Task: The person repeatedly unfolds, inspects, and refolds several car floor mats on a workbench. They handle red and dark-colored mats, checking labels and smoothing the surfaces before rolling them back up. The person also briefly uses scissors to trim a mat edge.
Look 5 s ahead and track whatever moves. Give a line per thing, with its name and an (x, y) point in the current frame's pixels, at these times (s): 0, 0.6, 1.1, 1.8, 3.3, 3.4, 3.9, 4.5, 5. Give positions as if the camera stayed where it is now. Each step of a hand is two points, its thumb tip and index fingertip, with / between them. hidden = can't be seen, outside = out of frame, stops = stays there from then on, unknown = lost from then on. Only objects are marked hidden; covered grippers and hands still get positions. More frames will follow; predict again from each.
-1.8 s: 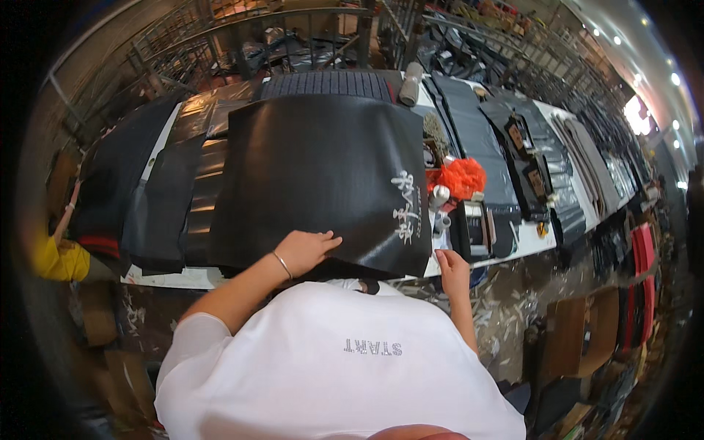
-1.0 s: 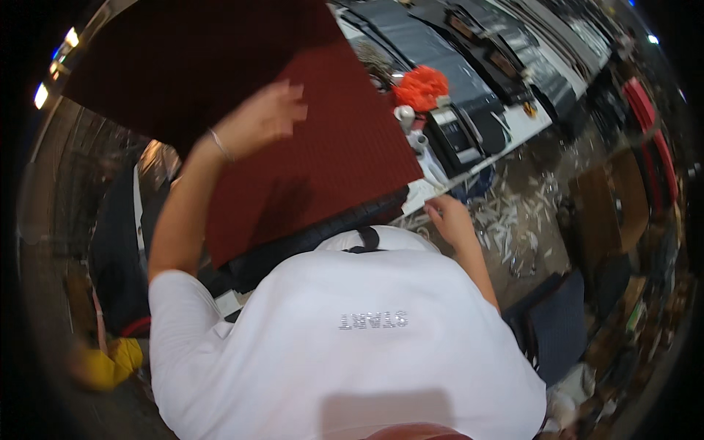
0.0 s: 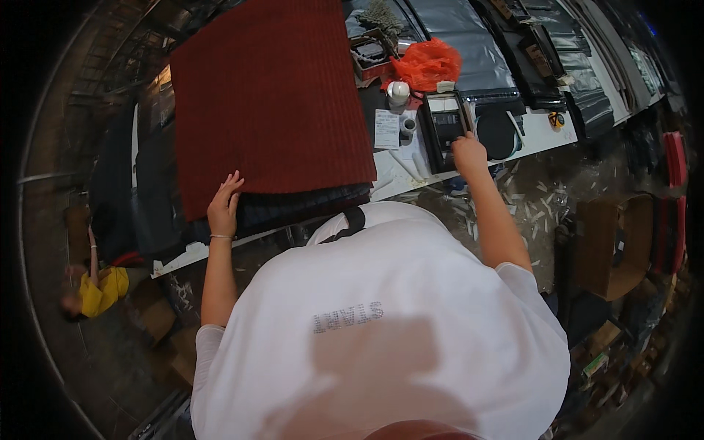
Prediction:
red ribbed mat with black backing: (273, 104) (273, 104) (273, 104) (254, 88) (265, 79) (267, 78) (266, 75) (263, 70) (264, 67)
small black tag card: hidden hidden (291, 96) (229, 102) stops
left hand: (237, 191)/(241, 179) (240, 191)/(243, 179) (248, 197)/(252, 178) (184, 198)/(182, 194) (210, 184)/(209, 177) (211, 180)/(210, 173) (213, 186)/(205, 174) (211, 149)/(207, 142) (225, 119)/(222, 117)
right hand: (457, 150)/(458, 151) (460, 152)/(459, 150) (291, 125)/(278, 96) (295, 170)/(290, 159) (305, 171)/(306, 155) (306, 164)/(308, 153) (303, 138)/(310, 130) (297, 111)/(306, 108) (267, 113)/(279, 100)

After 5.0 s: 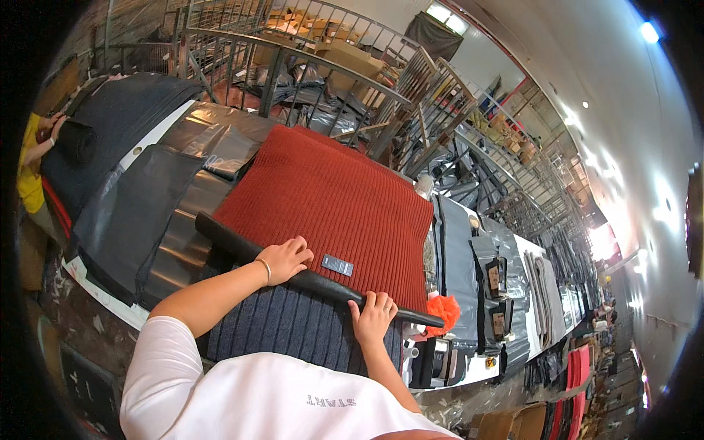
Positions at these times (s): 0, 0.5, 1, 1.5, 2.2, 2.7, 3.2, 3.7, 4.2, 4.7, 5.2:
red ribbed mat with black backing: (324, 225) (326, 212) (316, 202) (325, 193) (341, 187) (302, 247) (312, 234) (318, 214) (326, 203) (315, 218) (293, 278)
left hand: (307, 265)/(304, 261) (319, 258)/(313, 251) (324, 253)/(323, 237) (349, 230)/(341, 206) (338, 229)/(330, 208) (296, 344)/(290, 311) (302, 313)/(299, 275) (322, 261)/(318, 240) (338, 219)/(333, 213) (325, 248)/(308, 231) (299, 352)/(313, 320)
right hand: (352, 298)/(368, 296) (356, 278)/(369, 278) (370, 249)/(378, 249) (370, 228)/(379, 225) (360, 235)/(378, 224) (327, 347)/(345, 331) (331, 309)/(342, 292) (337, 253)/(344, 240) (334, 264)/(355, 227) (331, 269)/(340, 246) (313, 337)/(322, 307)

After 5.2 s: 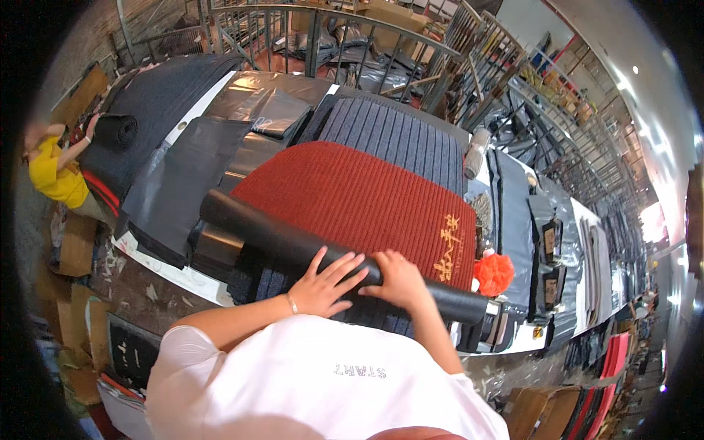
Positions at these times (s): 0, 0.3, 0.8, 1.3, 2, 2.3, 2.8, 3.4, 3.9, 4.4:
red ribbed mat with black backing: (347, 229) (361, 209) (376, 192) (357, 254) (345, 242) (337, 239) (419, 255) (422, 274) (502, 346) (518, 379)
left hand: (349, 306)/(365, 273) (382, 211)/(381, 201) (378, 202)/(374, 188) (366, 248)/(356, 236) (371, 239)/(365, 229) (271, 226)/(271, 213) (343, 280)/(354, 258) (338, 264)/(351, 241) (353, 272)/(346, 250) (508, 329)/(509, 324)
right hand: (365, 291)/(376, 260) (368, 270)/(385, 229) (384, 223)/(391, 193) (359, 287)/(380, 252) (360, 279)/(375, 240) (377, 295)/(401, 261) (415, 309)/(443, 306) (417, 297)/(434, 293) (494, 384)/(501, 376) (498, 414)/(501, 415)

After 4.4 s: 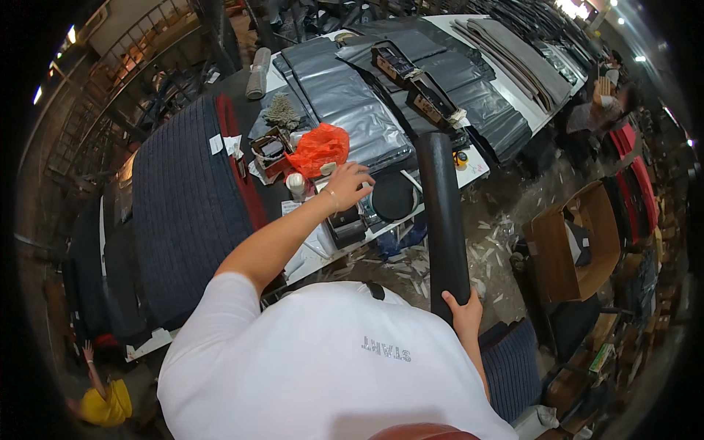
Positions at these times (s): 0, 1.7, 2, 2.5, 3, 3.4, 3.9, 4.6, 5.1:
red ribbed mat with black backing: (444, 231) (436, 183) (451, 200) (464, 208) (457, 209) (283, 172) (228, 265) (245, 291) hidden
grey plastic mailer bag: (347, 104) (339, 101) (353, 121) (376, 130) (372, 120) (232, 32) (185, 168) (190, 192) (182, 189)
left hand: (369, 189)/(370, 182) (362, 161)/(358, 162) (408, 197)/(397, 200) (444, 222)/(433, 226) (416, 214)/(413, 210) (248, 139)/(248, 140) (192, 247)/(195, 247) (214, 294)/(216, 291) (190, 274)/(193, 275)
right hand: (445, 292)/(464, 287) (483, 204)/(476, 218) (477, 206)/(468, 221) (472, 196)/(463, 209) (446, 174)/(445, 181) (265, 90)/(267, 96) (199, 208)/(216, 202) (250, 253)/(251, 250) (228, 231)/(227, 228)

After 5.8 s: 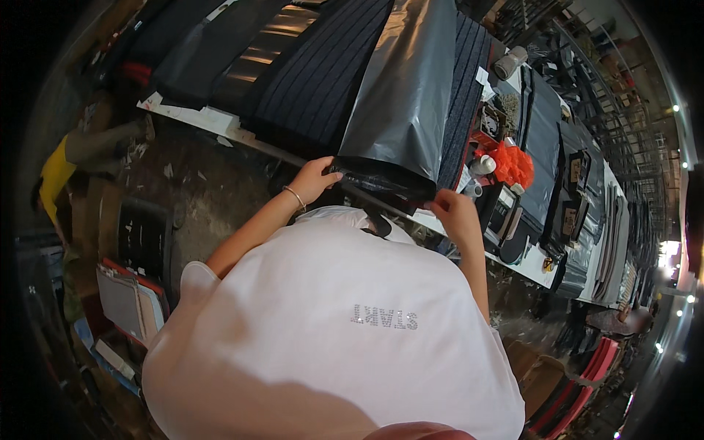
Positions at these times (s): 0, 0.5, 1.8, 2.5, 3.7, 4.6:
grey plastic mailer bag: (405, 93) (409, 100) (404, 106) (408, 94) (417, 85) (419, 70)
white shipping label: (462, 181) (462, 181) (462, 181) (462, 181) (462, 181) (449, 177)
left hand: (341, 174)/(339, 178) (345, 178)/(344, 176) (335, 189)/(335, 186) (349, 152)/(378, 142) (418, 129)/(414, 82) (369, 176)/(368, 154)
right hand: (427, 199)/(438, 202) (350, 176)/(354, 166) (478, 282)/(476, 282) (433, 180)/(418, 163) (471, 202)/(474, 198) (439, 190)/(444, 177)

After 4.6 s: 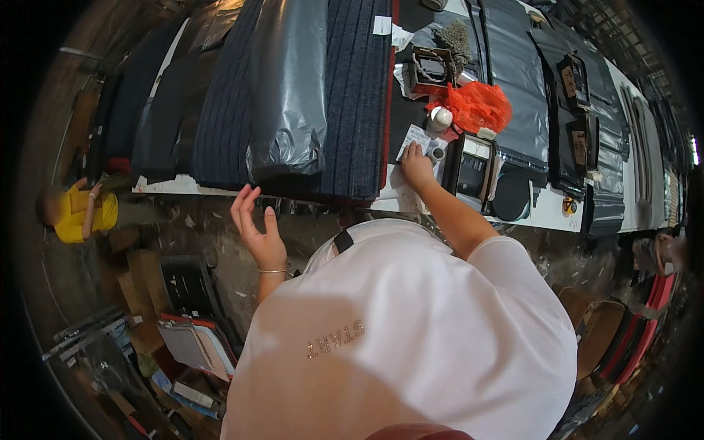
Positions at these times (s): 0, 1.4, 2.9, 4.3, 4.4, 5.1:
grey plastic mailer bag: (289, 86) (289, 86) (289, 86) (278, 68) (288, 65) (416, 135)
white shipping label: (414, 142) (391, 138) (292, 169) (306, 89) (306, 89) hidden
left hand: (270, 207)/(260, 189) (351, 200)/(345, 161) (268, 177)/(266, 170) (295, 58)/(283, 40) (290, 57)/(284, 44) (382, 138)/(411, 149)
right hand: (407, 160)/(409, 144) (394, 140)/(396, 135) (278, 176)/(283, 177) (321, 145)/(323, 160) (322, 143)/(329, 161) (503, 336)/(506, 321)

